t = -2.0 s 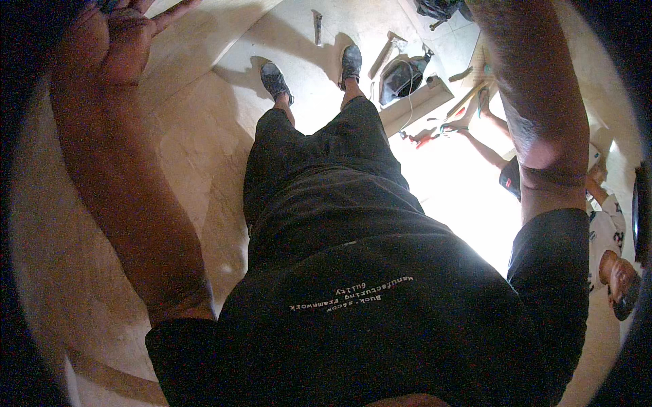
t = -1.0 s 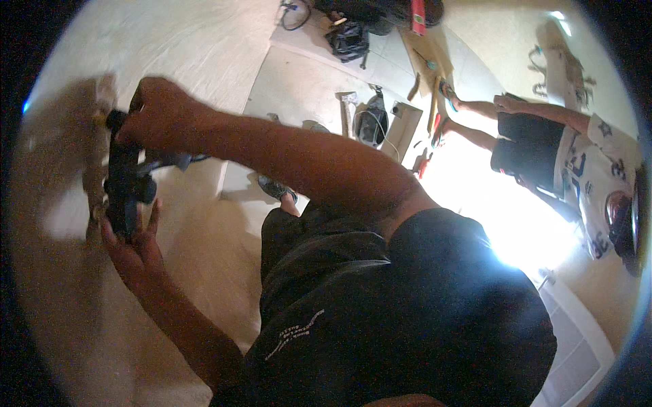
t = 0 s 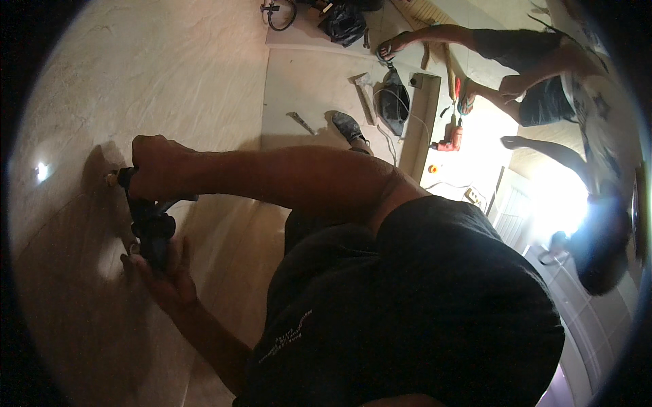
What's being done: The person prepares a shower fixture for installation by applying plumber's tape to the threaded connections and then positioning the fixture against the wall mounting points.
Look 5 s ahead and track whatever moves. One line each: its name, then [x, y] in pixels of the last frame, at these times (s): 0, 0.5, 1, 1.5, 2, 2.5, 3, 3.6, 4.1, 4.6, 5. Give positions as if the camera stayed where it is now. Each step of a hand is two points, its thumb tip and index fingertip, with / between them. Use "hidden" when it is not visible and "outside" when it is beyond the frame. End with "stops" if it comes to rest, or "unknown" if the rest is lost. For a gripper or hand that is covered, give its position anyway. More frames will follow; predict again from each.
black shower mixer fixture: [148, 219] [149, 226] [157, 209] [157, 202] [155, 206] [157, 208] [154, 210] [155, 201] [163, 191] [166, 175] [163, 170]
left hand: [139, 255]/[138, 238] [168, 243]/[144, 240] [147, 244]/[151, 227] [146, 238]/[160, 222] [140, 247]/[149, 227] [141, 254]/[149, 231] [140, 252]/[151, 233] [144, 241]/[155, 228] [153, 227]/[161, 216] [155, 208]/[163, 199] [154, 202]/[157, 191]
right hand: [140, 191]/[149, 170] [140, 201]/[153, 188] [143, 180]/[150, 164] [140, 171]/[148, 154] [141, 168]/[146, 153] [142, 166]/[149, 150] [139, 171]/[146, 155] [140, 164]/[149, 146] [152, 155]/[156, 143] [157, 145]/[158, 129] [160, 143]/[158, 125]

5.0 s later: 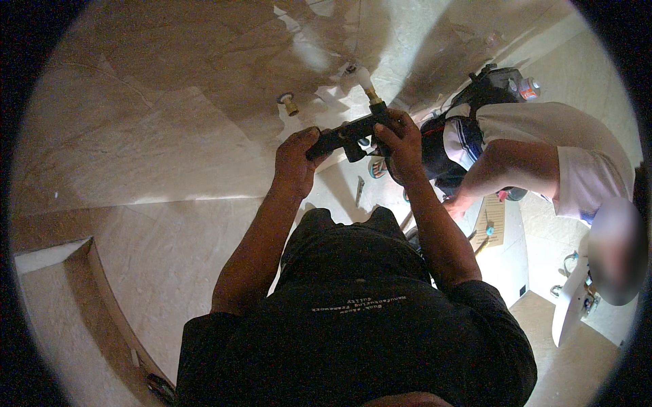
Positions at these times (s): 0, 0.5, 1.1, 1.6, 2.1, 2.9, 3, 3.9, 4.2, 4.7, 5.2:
black shower mixer fixture: [349, 134] [340, 134] [350, 134] [366, 138] [349, 124] [326, 94] [332, 95] [328, 95] [317, 95] [308, 87] [313, 75]
left hand: [316, 134]/[320, 132] [291, 112]/[315, 125] [315, 101]/[337, 123] [340, 124]/[352, 126] [319, 103]/[337, 107] [298, 80]/[316, 85] [300, 81]/[318, 85] [298, 79]/[319, 85] [293, 79]/[314, 81] [284, 73]/[312, 76] [279, 59]/[299, 57]
right hand: [377, 126]/[381, 114] [372, 126]/[378, 119] [372, 138]/[383, 138] [379, 149]/[395, 144] [349, 138]/[378, 121] [332, 108]/[356, 92] [334, 108]/[359, 94] [327, 106]/[355, 89] [312, 110]/[342, 83] [301, 106]/[330, 69] [338, 106]/[353, 78]

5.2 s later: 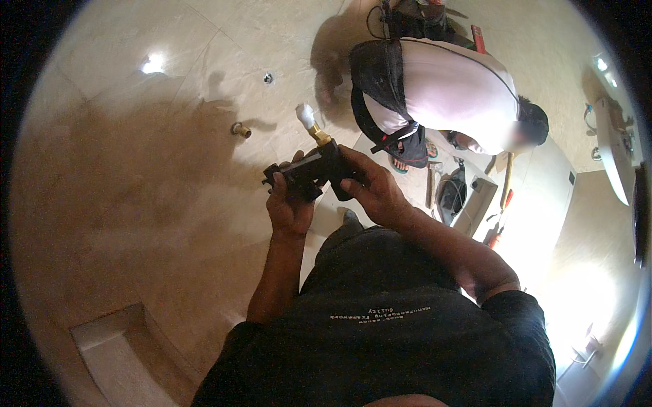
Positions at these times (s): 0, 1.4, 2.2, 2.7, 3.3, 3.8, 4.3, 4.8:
black shower mixer fixture: [311, 171] [328, 159] [339, 204] [323, 181] [318, 169] [329, 179] [334, 185] [341, 184]
left hand: [276, 175]/[288, 161] [291, 164]/[302, 153] [292, 212]/[304, 192] [283, 187]/[294, 173] [276, 179]/[289, 164] [288, 184]/[297, 171] [294, 188]/[310, 176] [301, 186]/[318, 176]
right hand: [347, 184]/[340, 151] [427, 209]/[424, 203] [438, 239]/[441, 236] [433, 228]/[433, 228] [435, 231]/[438, 229] [437, 230]/[440, 230] [434, 224]/[435, 227] [441, 221]/[442, 222]

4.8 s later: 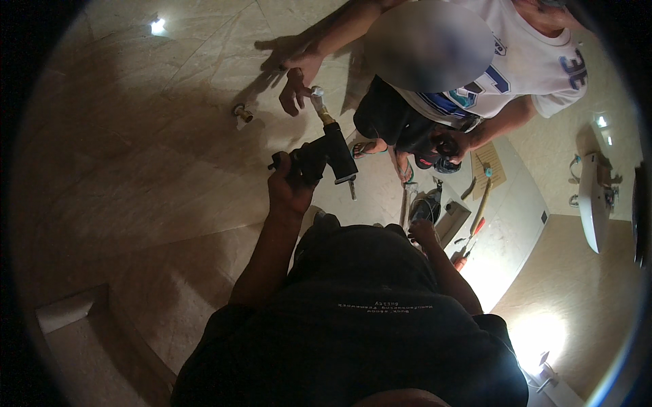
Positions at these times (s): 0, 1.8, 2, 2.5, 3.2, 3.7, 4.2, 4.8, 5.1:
black shower mixer fixture: [318, 158] [304, 144] [299, 147] [300, 145] [300, 143] stops
left hand: [280, 152]/[298, 147] [270, 142]/[288, 135] [268, 144]/[280, 141] [270, 143]/[278, 141] [270, 141]/[278, 140] [270, 140]/[279, 138] stops

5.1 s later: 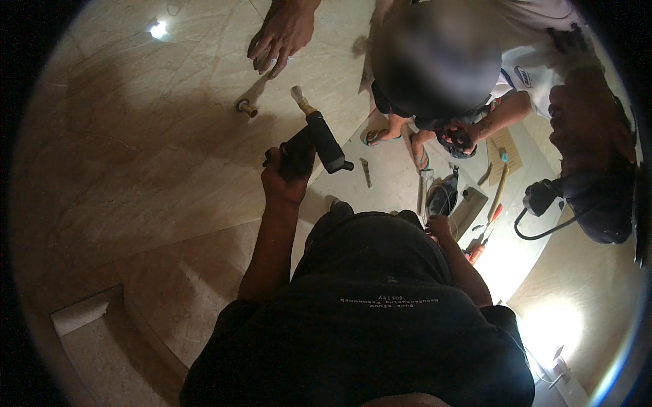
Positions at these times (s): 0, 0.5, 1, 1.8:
right hand: [425, 219]/[424, 220] [428, 220]/[427, 220] [435, 232]/[438, 232] [424, 237]/[427, 239]

